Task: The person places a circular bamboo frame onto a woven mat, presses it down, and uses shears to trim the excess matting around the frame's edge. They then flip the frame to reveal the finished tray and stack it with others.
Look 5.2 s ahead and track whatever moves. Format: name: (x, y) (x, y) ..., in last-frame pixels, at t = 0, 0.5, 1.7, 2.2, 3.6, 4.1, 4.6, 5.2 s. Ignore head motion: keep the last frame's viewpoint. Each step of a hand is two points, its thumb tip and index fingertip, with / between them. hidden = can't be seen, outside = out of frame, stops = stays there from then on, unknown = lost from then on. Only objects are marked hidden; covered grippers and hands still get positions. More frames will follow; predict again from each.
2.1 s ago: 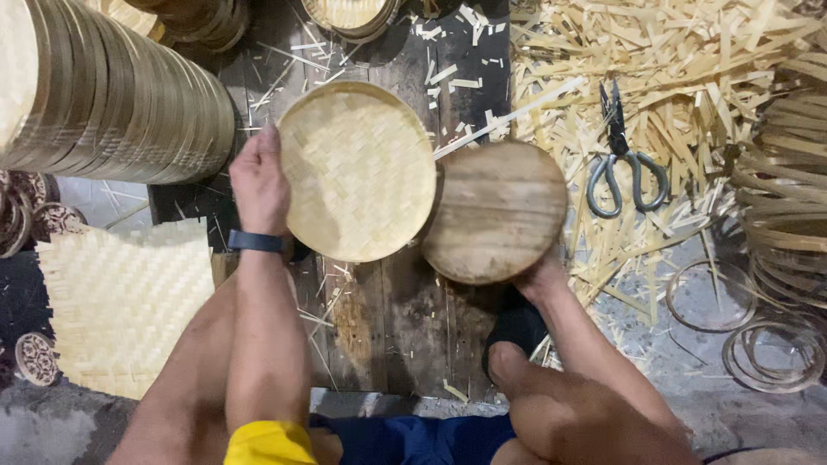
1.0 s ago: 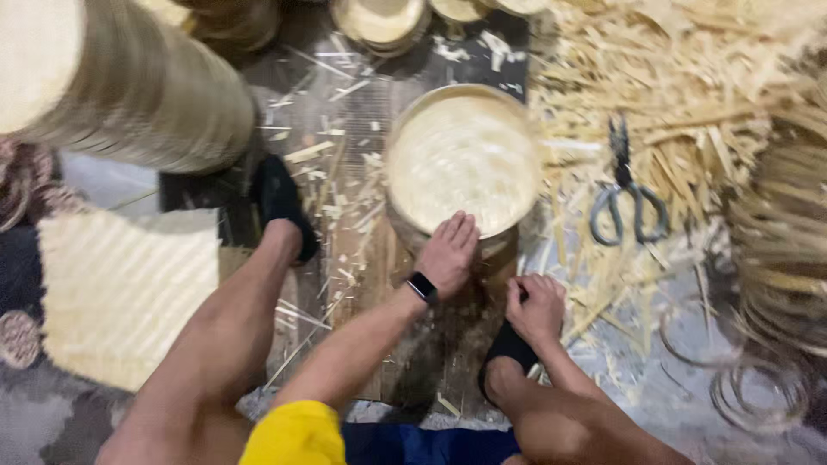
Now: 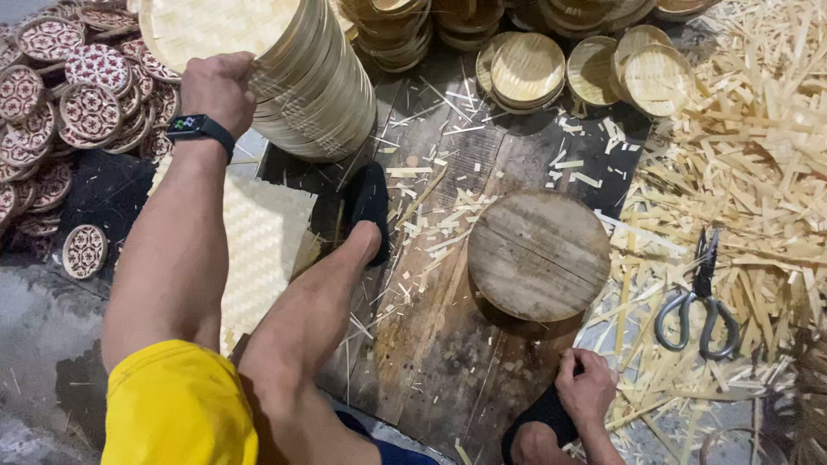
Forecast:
round woven bamboo tray: (222, 18) (263, 38) stops
woven bamboo mat: (253, 252) (207, 244) (563, 253) (550, 254) stops
circular bamboo hoop: hidden hidden hidden hidden outside (724, 401) (621, 394) (586, 274)
left hand: (240, 82)/(252, 63) (304, 229)/(259, 183) (511, 296)/(510, 284) (480, 246)/(462, 242) (474, 215)/(460, 203) (774, 326)/(780, 297) (602, 211)/(574, 278) (513, 182)/(513, 208)
right hand: (568, 351)/(571, 355) (568, 350)/(571, 353) (611, 296)/(612, 292) (685, 302)/(707, 296) outside outside (592, 286)/(600, 291) (739, 268)/(690, 275)

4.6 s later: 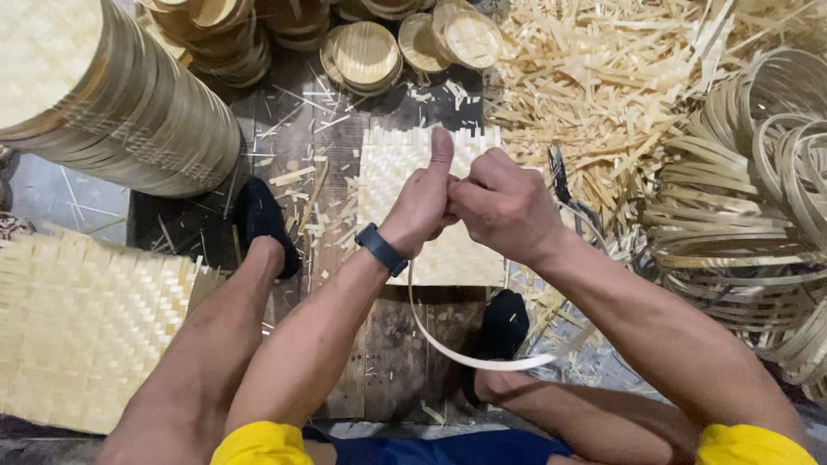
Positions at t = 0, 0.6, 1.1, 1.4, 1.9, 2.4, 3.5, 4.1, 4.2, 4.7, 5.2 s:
woven bamboo mat: (426, 211) (426, 211) (426, 211) (426, 211) (426, 211) (426, 211) (426, 211) (443, 191) (444, 188) (438, 195) (436, 201)
circular bamboo hoop: (507, 278) (455, 199) (443, 181) (432, 186) (435, 215) (436, 213) (433, 216) (440, 217) (440, 213) stops
left hand: (440, 134)/(443, 202) (365, 139)/(374, 162) (343, 153)/(350, 173) (350, 179)/(362, 174) (376, 210)/(369, 203) (379, 209)/(372, 205) (375, 211)/(366, 208) (427, 148)/(424, 148) (427, 147)/(423, 146) (434, 141)/(428, 142) (433, 145)/(426, 156)
right hand: (454, 198)/(461, 199) (553, 149)/(527, 170) (545, 159)/(528, 188) (506, 190)/(505, 189) (496, 208)/(501, 203) (497, 210)/(503, 204) (487, 208)/(492, 197) (410, 274)/(406, 231) (408, 269)/(405, 230) (449, 145)/(448, 138) (465, 148)/(462, 145)

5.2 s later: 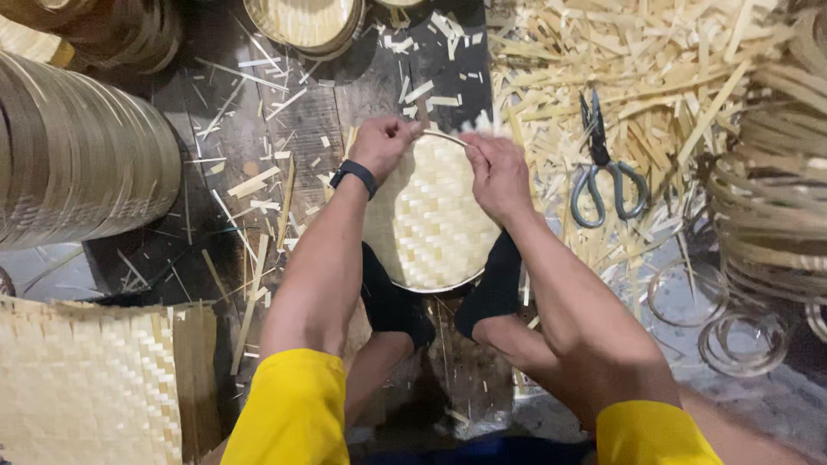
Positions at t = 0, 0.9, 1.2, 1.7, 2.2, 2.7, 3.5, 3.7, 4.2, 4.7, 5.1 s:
round wooden mold: hidden hidden hidden hidden hidden hidden (438, 199) (442, 221) (442, 233) (437, 228) (436, 227)
woven bamboo mat: (433, 211) (420, 219) (425, 225) (409, 215) (402, 230) (427, 209) (441, 246) (443, 239) (443, 239) (435, 231) (434, 229)
circular bamboo hoop: (433, 211) (420, 219) (426, 219) (410, 210) (403, 227) (427, 209) (441, 243) (443, 229) (443, 240) (438, 232) (437, 230)
metal shears: (602, 164) (602, 164) (602, 164) (602, 164) (602, 164) (602, 164) (602, 164) (602, 164) (593, 168) (576, 244) (530, 264)
left hand: (422, 126)/(414, 140) (411, 134)/(404, 137) (360, 167)/(353, 163) (342, 163)/(342, 181) (332, 180)/(336, 179) (293, 233)/(296, 241) (320, 205)/(336, 200) (346, 200)/(363, 191) (467, 287)/(462, 195) (469, 261)/(441, 186) (468, 259)/(439, 183)
right hand: (467, 145)/(462, 136) (460, 145)/(466, 146) (372, 154)/(396, 145) (360, 151)/(400, 159) (416, 164)/(412, 139) (634, 322)/(642, 298) (565, 190)/(538, 194) (534, 209)/(517, 201) (583, 219)/(612, 194) (553, 258)/(563, 257) (505, 259)/(508, 263)

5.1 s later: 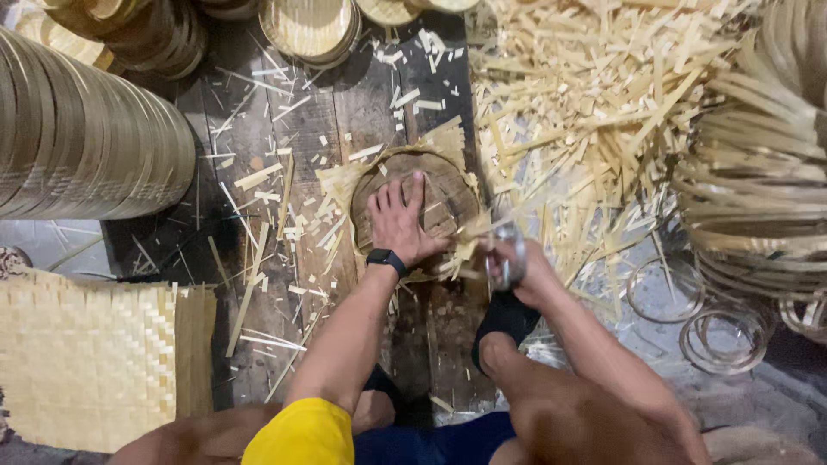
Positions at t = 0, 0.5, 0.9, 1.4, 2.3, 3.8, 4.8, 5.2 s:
round wooden mold: (416, 212) (416, 222) (415, 224) (419, 223) (414, 230) (416, 243) stops
woven bamboo mat: (413, 213) (416, 220) (412, 220) (417, 223) (414, 231) (416, 243) stops
circular bamboo hoop: (416, 214) (416, 224) (416, 226) (419, 225) (413, 231) (415, 243) stops
metal shears: (504, 248) (557, 208) (491, 225) (503, 213) (504, 210) (489, 212) (497, 212) (492, 219)
left hand: (447, 244)/(417, 171) (452, 241)/(391, 185) (450, 253)/(397, 184) (463, 237)/(403, 183) (436, 276)/(433, 197) (406, 257)/(441, 202) (426, 288)/(408, 206) (443, 268)/(394, 201)
right hand: (480, 242)/(485, 247) (530, 219)/(529, 232) (470, 229)/(474, 234) (501, 229)/(529, 208) (506, 218)/(530, 220) (502, 214)/(522, 212) (512, 224)/(530, 216) (503, 232)/(523, 222)

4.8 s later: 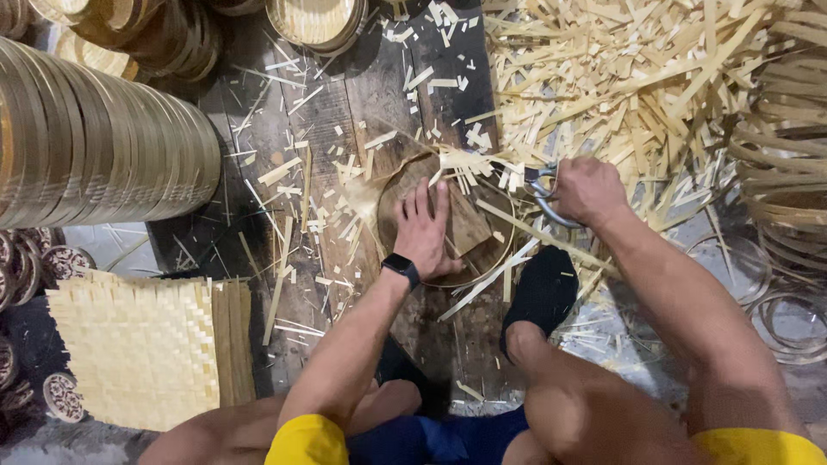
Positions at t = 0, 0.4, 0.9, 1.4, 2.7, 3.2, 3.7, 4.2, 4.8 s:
round wooden mold: (446, 220) (445, 224) (442, 223) (443, 225) (441, 212) (436, 215) (463, 227) stops
metal shears: (539, 182) (533, 191) (548, 191) (512, 174) (506, 164) (512, 172) (712, 220) (685, 172) (612, 244)
left hand: (460, 266)/(438, 181) (478, 244)/(424, 177) (480, 255)/(450, 182) (464, 264)/(468, 193) (484, 242)/(457, 181) (464, 264)/(470, 198) (518, 280)/(553, 238) (590, 68)/outside (523, 272)/(520, 273)
right hand: (554, 195)/(575, 185) (543, 204)/(567, 191) (549, 188)/(570, 176) (545, 166)/(555, 167) (538, 182)/(556, 166) (526, 178)/(547, 167) (701, 235)/(733, 230) (683, 177)/(692, 152) (612, 250)/(626, 250)

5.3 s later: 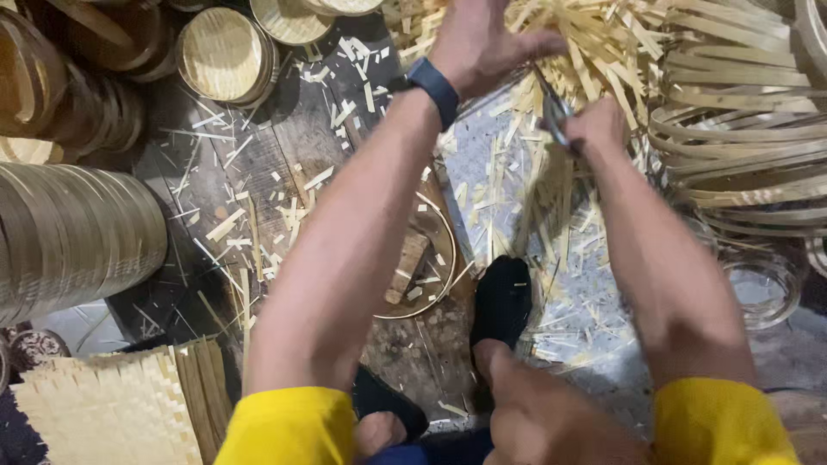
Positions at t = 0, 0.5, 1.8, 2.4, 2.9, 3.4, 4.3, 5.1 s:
round wooden mold: (408, 258) (403, 254) (400, 259) (404, 220) (385, 221) (408, 198) (406, 221) (408, 201)
woven bamboo mat: (408, 258) (403, 254) (397, 257) (402, 219) (382, 218) (382, 183) (383, 191) (306, 219)
circular bamboo hoop: (398, 254) (402, 253) (383, 252) (392, 213) (371, 209) (386, 173) (412, 179) (318, 209)
metal shears: (554, 110) (552, 143) stops
left hand: (554, 46)/outside (412, 185)/(406, 181) (332, 225)/(332, 226) (360, 264)/(366, 257) (352, 262)/(333, 251) (341, 187)/(343, 183) (381, 181)/(379, 160) (209, 189)/(224, 197)
right hand: (546, 121)/(574, 134) (457, 232)/(464, 222) (449, 234)/(457, 230) (452, 235)/(449, 233) (437, 237)/(476, 196) (381, 215)/(449, 129) (412, 228)/(461, 154) (449, 213)/(438, 212)

